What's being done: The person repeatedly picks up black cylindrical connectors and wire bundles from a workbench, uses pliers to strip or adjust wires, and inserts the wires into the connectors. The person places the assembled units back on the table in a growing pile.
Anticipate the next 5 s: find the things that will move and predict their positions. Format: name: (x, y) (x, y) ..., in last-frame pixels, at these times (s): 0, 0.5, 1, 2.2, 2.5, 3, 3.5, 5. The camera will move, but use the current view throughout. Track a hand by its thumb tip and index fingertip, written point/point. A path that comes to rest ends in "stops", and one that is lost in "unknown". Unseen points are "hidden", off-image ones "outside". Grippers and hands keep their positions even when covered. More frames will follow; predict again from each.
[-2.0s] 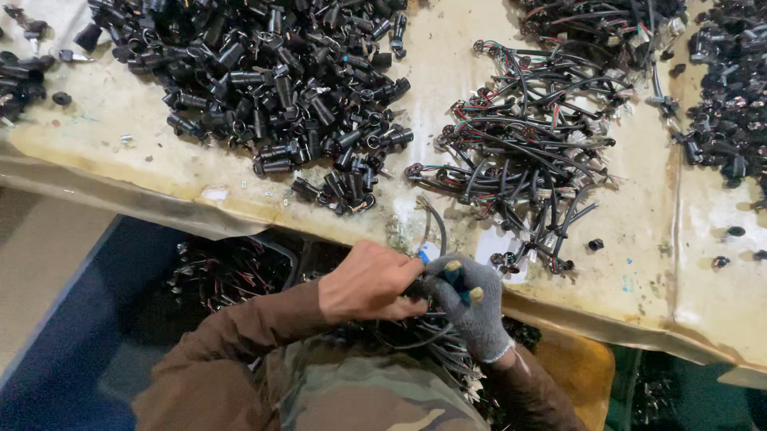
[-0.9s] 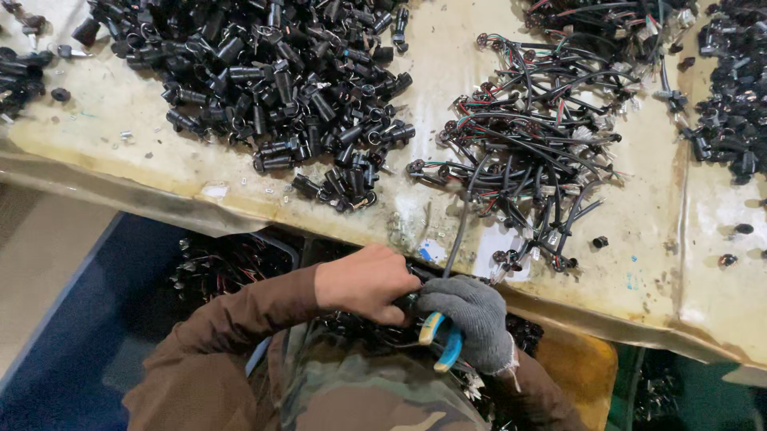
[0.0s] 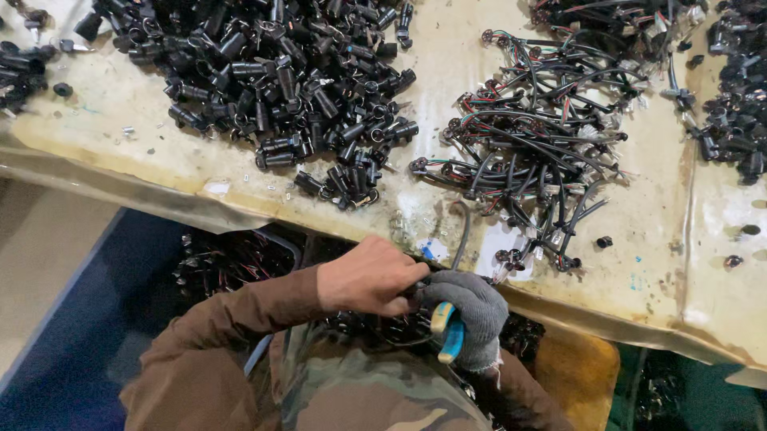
blue and yellow handled pliers: (447, 326) (453, 344) (435, 347) (429, 372) (425, 381) (434, 361) (441, 356) (462, 189)
black cylindrical connector: (415, 291) (410, 293) (406, 304) (408, 322) (407, 316) (405, 309) (410, 305) hidden
black sleeved wire bundle: (463, 239) (475, 235) (467, 235) (494, 250) (495, 250) (469, 248) (481, 248) (463, 306)
left hand: (403, 307)/(410, 279) (402, 317)/(426, 282) (394, 319)/(389, 288) (400, 302)/(390, 298) (401, 313)/(389, 303) (401, 321)/(390, 294) (405, 319)/(403, 294) (435, 325)/(415, 314)
right hand: (421, 313)/(431, 286) (440, 332)/(436, 303) (421, 335)/(420, 307) (444, 355)/(425, 330) (446, 363)/(422, 337) (433, 341)/(423, 317) (427, 333)/(429, 310) (462, 185)/(468, 172)

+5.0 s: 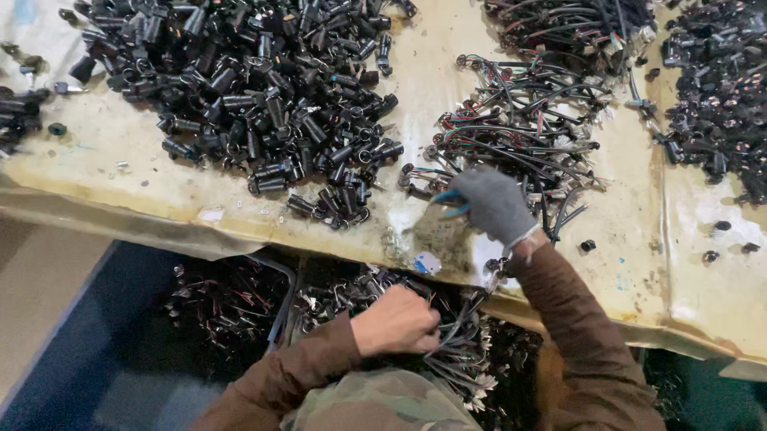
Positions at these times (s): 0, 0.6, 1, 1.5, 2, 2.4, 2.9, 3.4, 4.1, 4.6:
blue and yellow handled pliers: (451, 202) (421, 228) (444, 196) (427, 294) (446, 281) (442, 307) (437, 288) (436, 299) (416, 170) (459, 234)
black cylindrical connector: hidden hidden hidden (398, 291) (406, 284) (409, 290) (408, 288) (405, 299) (404, 322) hidden
black sleeved wire bundle: hidden hidden (483, 180) (452, 207) (448, 231) (468, 228) (441, 231) (419, 244) (445, 325) hidden
left hand: (434, 337)/(414, 327) (421, 357)/(422, 324) (397, 307)/(410, 278) (410, 306)/(418, 282) (417, 299)/(413, 277) (417, 309)/(401, 290) (416, 304)/(405, 281) (413, 321)/(409, 304) (369, 367)/(412, 343) (402, 234)/(425, 217)
right hand: (450, 198)/(455, 186) (405, 245)/(417, 226) (434, 200)/(444, 203) (421, 306)/(414, 272) (432, 301)/(429, 274) (440, 317)/(429, 281) (422, 288)/(424, 274) (417, 305)/(423, 293) (401, 179)/(418, 172) (429, 230)/(428, 219)

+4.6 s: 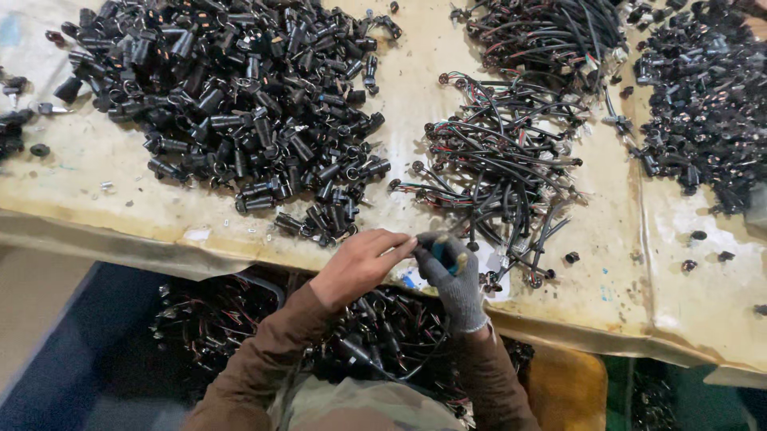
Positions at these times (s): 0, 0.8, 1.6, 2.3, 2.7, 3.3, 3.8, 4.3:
blue and yellow handled pliers: (449, 255) (426, 236) (426, 258) (448, 317) (485, 328) (545, 366) (545, 361) (489, 241)
black sleeved wire bundle: (472, 215) (497, 185) (493, 213) (399, 250) (439, 257) (446, 292) (434, 264) (465, 328)
black cylindrical connector: (375, 168) (387, 158) (390, 288) (405, 330) (400, 313) (428, 366) (409, 312) hidden
left hand: (394, 256)/(416, 239) (386, 165)/(385, 156) (400, 305)/(407, 286) (410, 352)/(409, 328) (417, 328)/(407, 312) (437, 391)/(433, 363) (409, 324)/(418, 296) (437, 362)/(449, 335)
right hand: (421, 251)/(419, 240) (427, 243)/(432, 224) (428, 260)/(433, 251) (420, 347)/(420, 317) (440, 327)/(465, 307) (548, 390)/(514, 383) (500, 339)/(506, 330) (483, 249)/(492, 231)

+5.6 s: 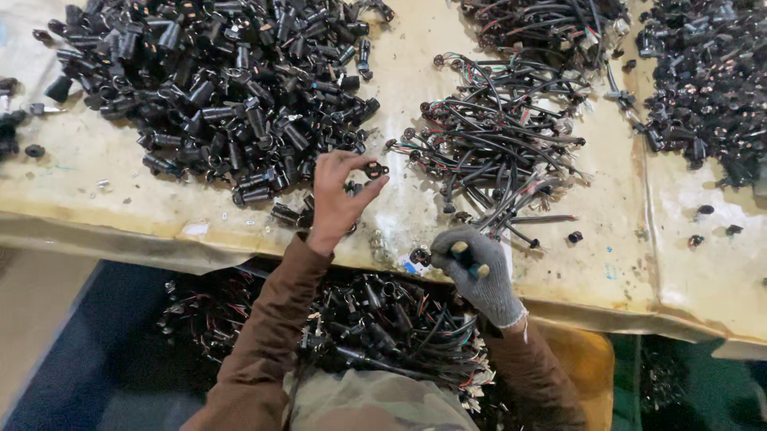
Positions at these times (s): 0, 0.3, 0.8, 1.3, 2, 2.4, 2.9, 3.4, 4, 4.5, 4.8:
blue and yellow handled pliers: (467, 260) (469, 286) (501, 306) (449, 280) (516, 304) (513, 331) (453, 192) (462, 235) (481, 272) (462, 293) (456, 292)
black sleeved wire bundle: (503, 210) (517, 227) (520, 227) (474, 235) (422, 241) (439, 247) (444, 323) hidden hidden hidden hidden
black cylindrical connector: (373, 170) (380, 239) (405, 295) (400, 288) (421, 333) (419, 336) (386, 323) hidden hidden hidden hidden
black sleeved wire bundle: hidden hidden hidden hidden hidden hidden hidden (446, 208) (486, 206) (472, 211) (444, 214)
black cylindrical connector: hidden hidden hidden hidden hidden hidden (332, 209) (347, 205) (376, 254) (404, 299) (407, 305)
left hand: (384, 182)/(373, 164) (360, 222)/(394, 239) (410, 313)/(419, 297) (408, 301)/(404, 282) (433, 350)/(431, 322) (440, 352)/(439, 327) (382, 364)/(403, 337) (360, 218)/(341, 200) (369, 242)/(387, 255) (416, 315)/(410, 295) (413, 328)/(398, 307)
right hand: (435, 257)/(440, 247) (435, 272)/(444, 262) (444, 302)/(455, 289) (421, 276)/(427, 266) (553, 333)/(495, 310) (488, 338)/(469, 335) (438, 195)/(460, 191) (429, 241)/(439, 227) (433, 279)/(440, 265) (429, 304)/(433, 287) (432, 304)/(430, 295)

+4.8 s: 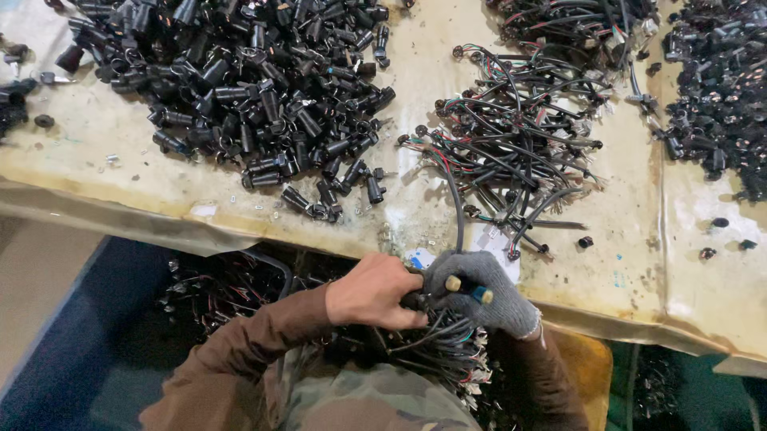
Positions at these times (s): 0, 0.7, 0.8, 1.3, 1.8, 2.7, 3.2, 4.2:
blue and yellow handled pliers: (466, 289) (449, 308) (432, 296) (417, 319) (533, 245) (414, 241) (437, 244) (528, 303)
black sleeved wire bundle: (458, 210) (446, 240) (450, 235) (430, 248) (455, 242) hidden hidden hidden
black cylindrical connector: (415, 299) (410, 298) (408, 301) (395, 315) (405, 281) hidden hidden hidden
black sleeved wire bundle: hidden hidden hidden hidden hidden (430, 164) (439, 183) (415, 257)
black cylindrical connector: (373, 188) (373, 188) (373, 188) (373, 188) (373, 188) (373, 182) (405, 228) (429, 329)
left hand: (420, 322)/(406, 300) (410, 311)/(396, 296) (411, 313)/(400, 297) (389, 321)/(410, 286) (409, 296)/(436, 270) (390, 198)/(375, 178) (405, 243)/(416, 223) (437, 341)/(420, 322)
right hand: (441, 300)/(440, 290) (431, 295)/(439, 277) (421, 299)/(422, 279) (413, 331)/(409, 302) (499, 232)/(501, 227) (420, 251)/(422, 235) (430, 251)/(439, 231) (554, 325)/(511, 309)

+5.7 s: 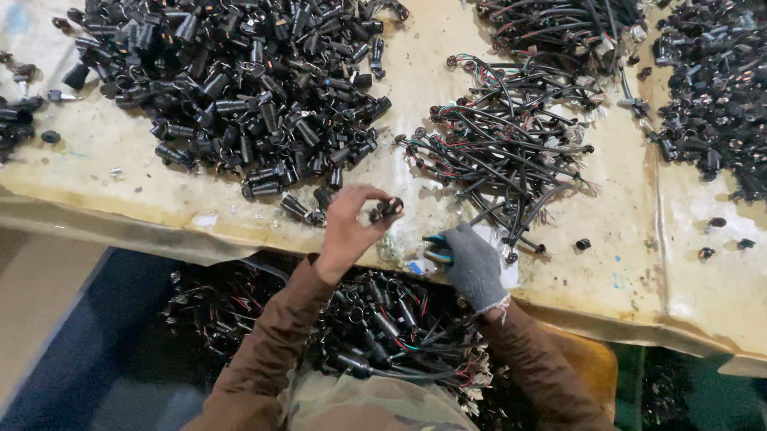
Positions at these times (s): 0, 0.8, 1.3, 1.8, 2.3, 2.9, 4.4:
blue and yellow handled pliers: (439, 248) (465, 258) (471, 305) (442, 314) (454, 303) (608, 401) (436, 233)
black sleeved wire bundle: (485, 214) (472, 218) (444, 237) (420, 251) (426, 254) hidden hidden
black cylindrical connector: (386, 210) (399, 271) (397, 276) (408, 324) (409, 310) hidden hidden
black cylindrical connector: hidden hidden hidden (328, 199) (328, 199) (326, 194) (395, 178)
left hand: (395, 217)/(383, 202) (401, 268)/(409, 274) (400, 265)/(410, 272) (414, 349)/(408, 327) (424, 326)/(416, 307) (340, 197)/(329, 183) (398, 203)/(393, 181)
right hand: (430, 265)/(440, 243) (439, 263)/(452, 254) (428, 301)/(441, 289) (422, 338)/(424, 310) (428, 301)/(437, 295) (555, 370)/(568, 353) (434, 242)/(445, 229)

